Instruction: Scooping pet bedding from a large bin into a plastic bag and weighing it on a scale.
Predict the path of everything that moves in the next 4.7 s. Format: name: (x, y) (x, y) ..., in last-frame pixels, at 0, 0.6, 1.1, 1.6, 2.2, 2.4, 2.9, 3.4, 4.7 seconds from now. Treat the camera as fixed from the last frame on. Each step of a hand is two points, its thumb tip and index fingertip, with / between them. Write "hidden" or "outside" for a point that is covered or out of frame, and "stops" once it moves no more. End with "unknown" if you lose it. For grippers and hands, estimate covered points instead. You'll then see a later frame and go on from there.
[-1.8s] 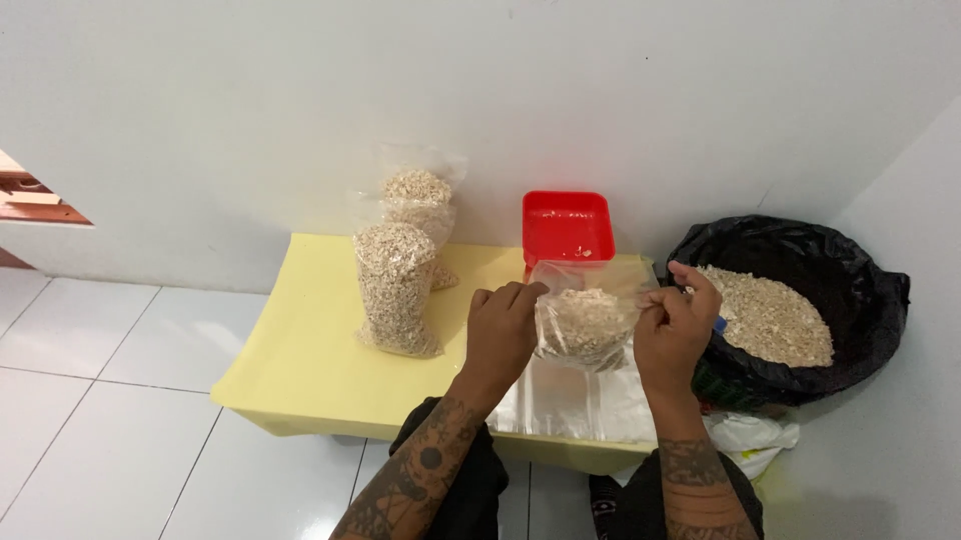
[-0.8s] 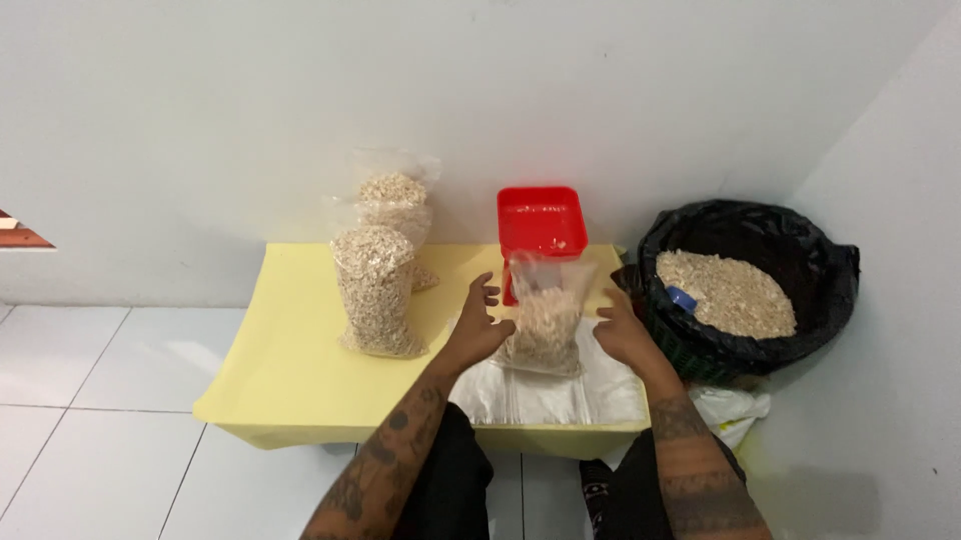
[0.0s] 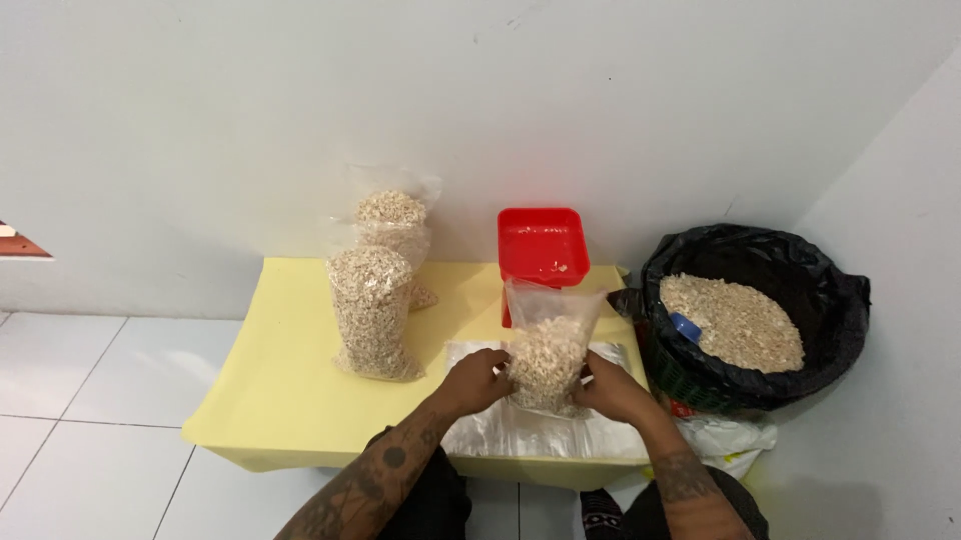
partly filled clear plastic bag of bedding: (547, 354) (570, 193) (546, 200) (559, 201) (545, 234) stops
left hand: (511, 386)/(508, 365) (525, 239)/(520, 202) (537, 248)/(511, 198) (531, 240)/(506, 191) (495, 370)/(485, 334) (498, 376)/(494, 347) (489, 389)/(485, 362) (429, 402)/(424, 375) (491, 289)/(472, 257)
right hand: (565, 393)/(568, 363) (576, 245)/(584, 234) (557, 252)/(566, 231) (561, 253)/(575, 226) (606, 360)/(602, 346) (597, 369)/(596, 358) (600, 377)/(599, 370) (602, 383)/(603, 375) (563, 308)/(589, 276)

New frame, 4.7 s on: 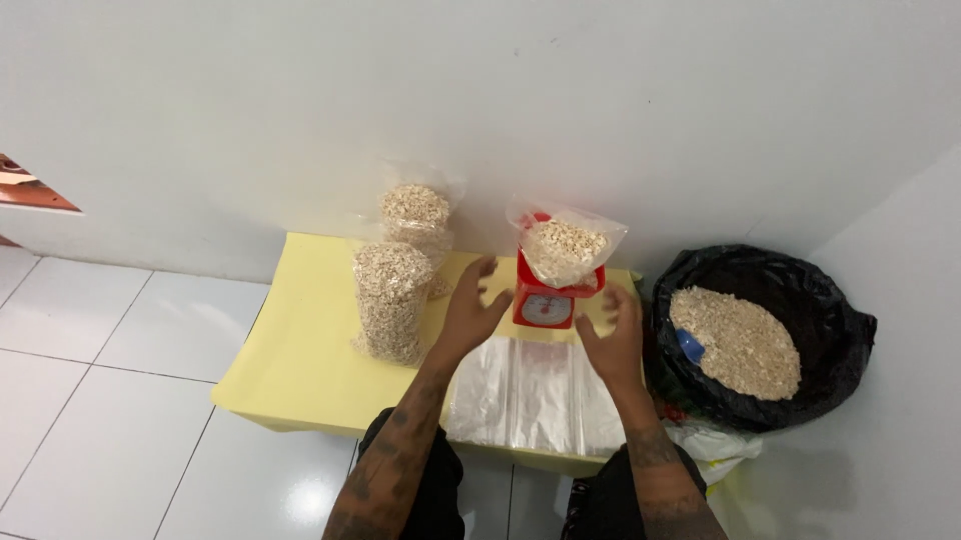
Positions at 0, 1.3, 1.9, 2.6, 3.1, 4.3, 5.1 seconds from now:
partly filled clear plastic bag of bedding: (565, 247) (578, 334) (562, 350) (563, 363) (557, 351) (566, 342) (562, 353)
left hand: (510, 295)/(492, 260) (554, 385)/(537, 333) (548, 383)/(531, 359) (538, 362)/(549, 358) (561, 381)/(534, 339) (562, 364)/(564, 324) (559, 365)/(565, 361)
right hand: (580, 316)/(607, 286) (587, 377)/(591, 350) (575, 381)/(577, 364) (575, 395)/(569, 388) (568, 389)/(565, 383) (599, 309)/(594, 296) (580, 328)/(579, 326)

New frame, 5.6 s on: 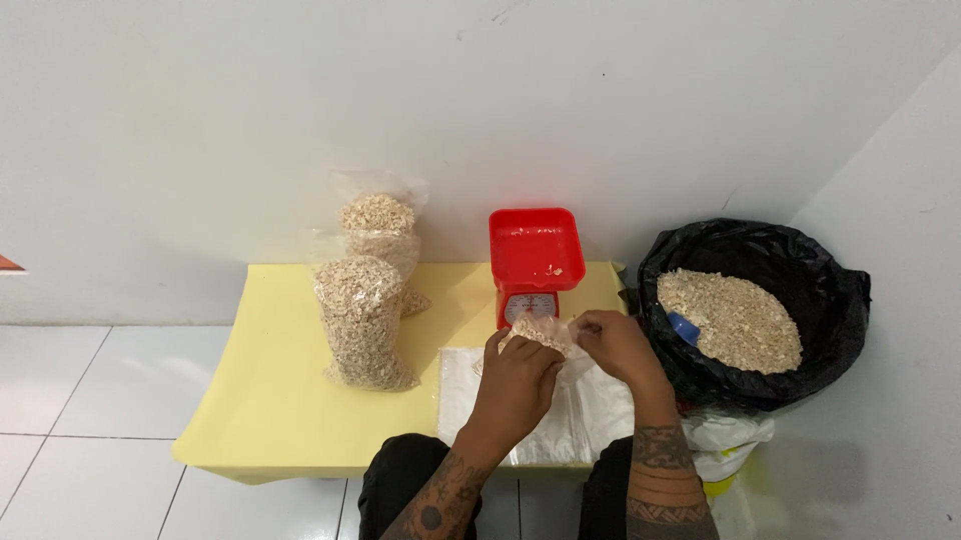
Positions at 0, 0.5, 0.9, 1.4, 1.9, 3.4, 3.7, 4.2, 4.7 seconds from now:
black-lined bin of bedding: (749, 316) (749, 316) (749, 316) (749, 316) (749, 316) (749, 316) (749, 316) (749, 316) (769, 300)
left hand: (555, 368)/(560, 363) (563, 358)/(551, 359) (524, 353)/(532, 326) (510, 354)/(534, 350) (517, 359)/(521, 311) (578, 351)/(555, 321) (594, 344)/(604, 323) (698, 368)/(707, 335) (677, 349)/(685, 324)
right hand: (584, 340)/(576, 336) (576, 306)/(575, 301) (578, 323)/(586, 304) (599, 323)/(579, 332) (598, 333)/(572, 300) (718, 314)/(696, 306) (731, 319)/(701, 316) (774, 345)/(782, 326) (693, 351)/(701, 320)

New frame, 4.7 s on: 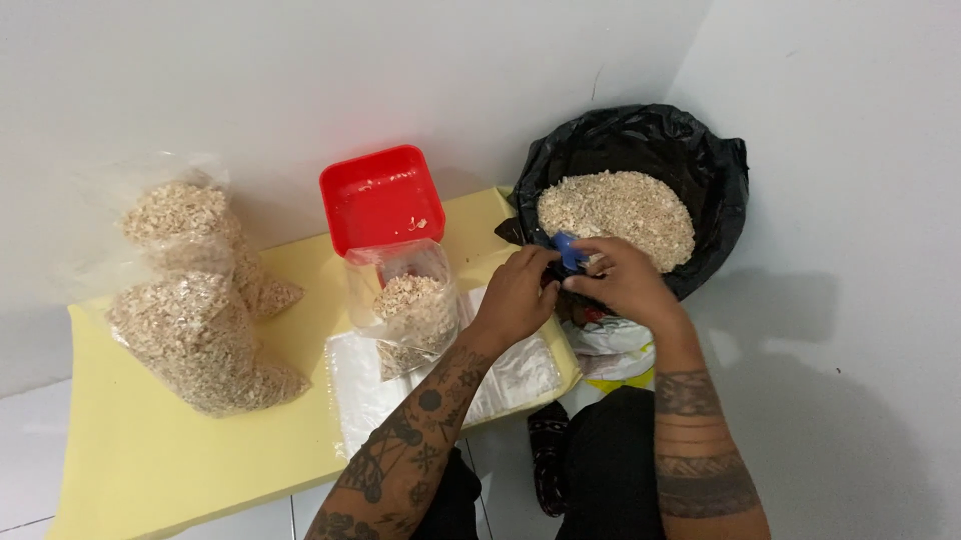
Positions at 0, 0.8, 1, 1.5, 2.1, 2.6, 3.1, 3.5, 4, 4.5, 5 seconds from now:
partly filled clear plastic bag of bedding: (408, 310) (408, 310) (408, 310) (408, 310) (408, 310) (408, 310) (408, 310) (408, 310) (408, 310) (408, 310) (430, 310)
blue plastic scoop: (568, 249) (607, 268) (603, 268) (590, 278) (617, 245) (622, 244) (621, 241) (623, 231) (628, 227) (499, 226) (396, 309)
black-lined bin of bedding: (631, 207) (619, 246) (622, 250) (612, 257) (612, 252) (611, 251) (618, 247) (619, 239) stops
left hand: (554, 284)/(559, 255) (561, 355)/(555, 322) (560, 376)/(554, 327) (557, 381)/(547, 325) (560, 374)/(551, 319) (560, 363)/(554, 315) (564, 355)/(562, 300) (546, 363)/(551, 299) (542, 372)/(551, 313) (473, 364)/(476, 315) (381, 374)/(388, 346)
right hand: (569, 283)/(574, 246) (629, 263)/(625, 260) (621, 274)/(618, 275) (602, 270)/(604, 284) (645, 254)/(679, 237) (655, 255)/(646, 245) (648, 259)/(657, 239) (647, 246)/(666, 229) (650, 247)/(662, 229) (551, 256)/(538, 228) (448, 311)/(436, 293)

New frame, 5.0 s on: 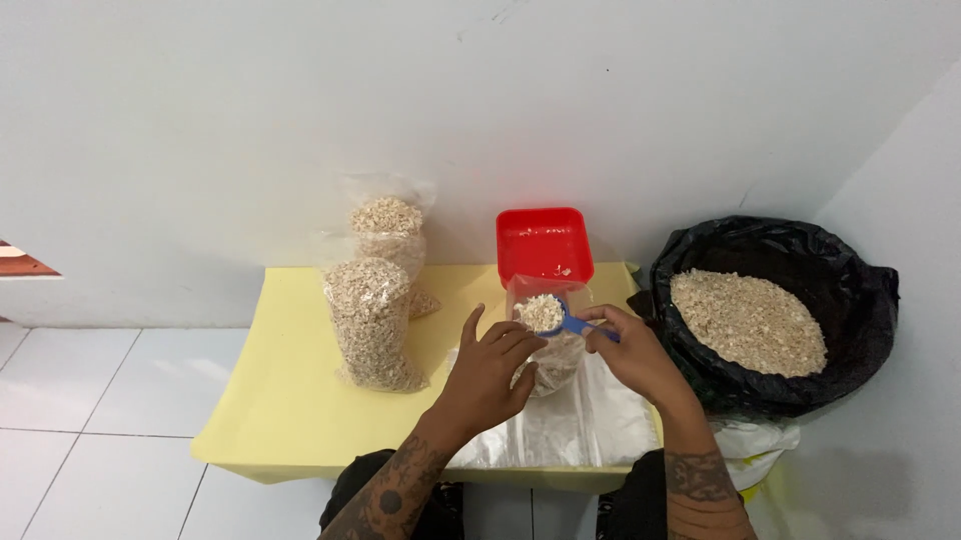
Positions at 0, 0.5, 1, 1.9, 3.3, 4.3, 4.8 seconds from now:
blue plastic scoop: (556, 318) (561, 338) (546, 332) (557, 346) (546, 322) (570, 288) (666, 280)
left hand: (530, 366)/(542, 345) (531, 359)/(550, 347) (547, 364)/(550, 355) (554, 364)/(557, 366) (546, 360)/(558, 342) (567, 347)/(578, 322) (654, 376)/(667, 356)
right hand: (587, 337)/(577, 320) (592, 336)/(580, 331) (574, 337)/(563, 324) (572, 345)/(552, 345) (578, 332)/(562, 322) (637, 300)/(634, 288) (739, 305)/(725, 295)

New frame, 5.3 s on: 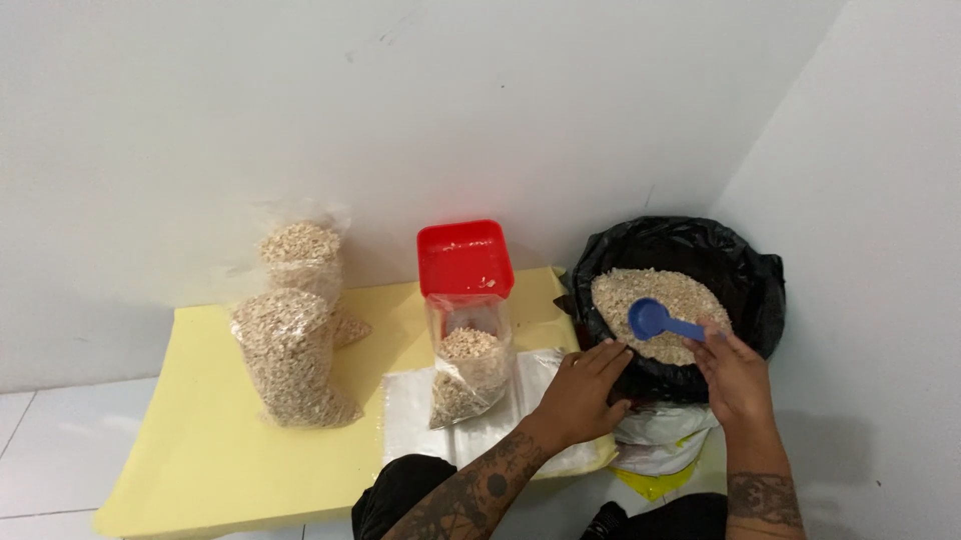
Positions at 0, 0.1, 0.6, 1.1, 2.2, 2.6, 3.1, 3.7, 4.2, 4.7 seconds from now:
blue plastic scoop: (656, 321) (655, 329) (657, 329) (678, 319) (652, 342) (680, 313) (672, 314) (703, 293) (676, 299) (644, 292)
black-lined bin of bedding: (677, 309) (677, 313) (674, 313) (671, 325) (674, 330) (670, 331) (668, 331) (668, 322) (676, 314) (680, 304)
left hand: (622, 406)/(627, 352) (624, 410)/(631, 358) (615, 417)/(636, 371) (612, 441)/(631, 399) (610, 442)/(625, 411) (610, 441)/(624, 411) (604, 439)/(623, 404) (603, 433)/(628, 387) (620, 404)/(636, 362) (511, 363)/(515, 329)
right hand: (712, 332)/(700, 324) (712, 339)/(698, 328) (697, 333)/(688, 324) (711, 324)/(705, 316) (663, 350)/(664, 345) (708, 336)/(700, 329) (701, 337)/(706, 320) (720, 332)/(723, 313) (693, 333)/(694, 315) (666, 327)/(667, 310)

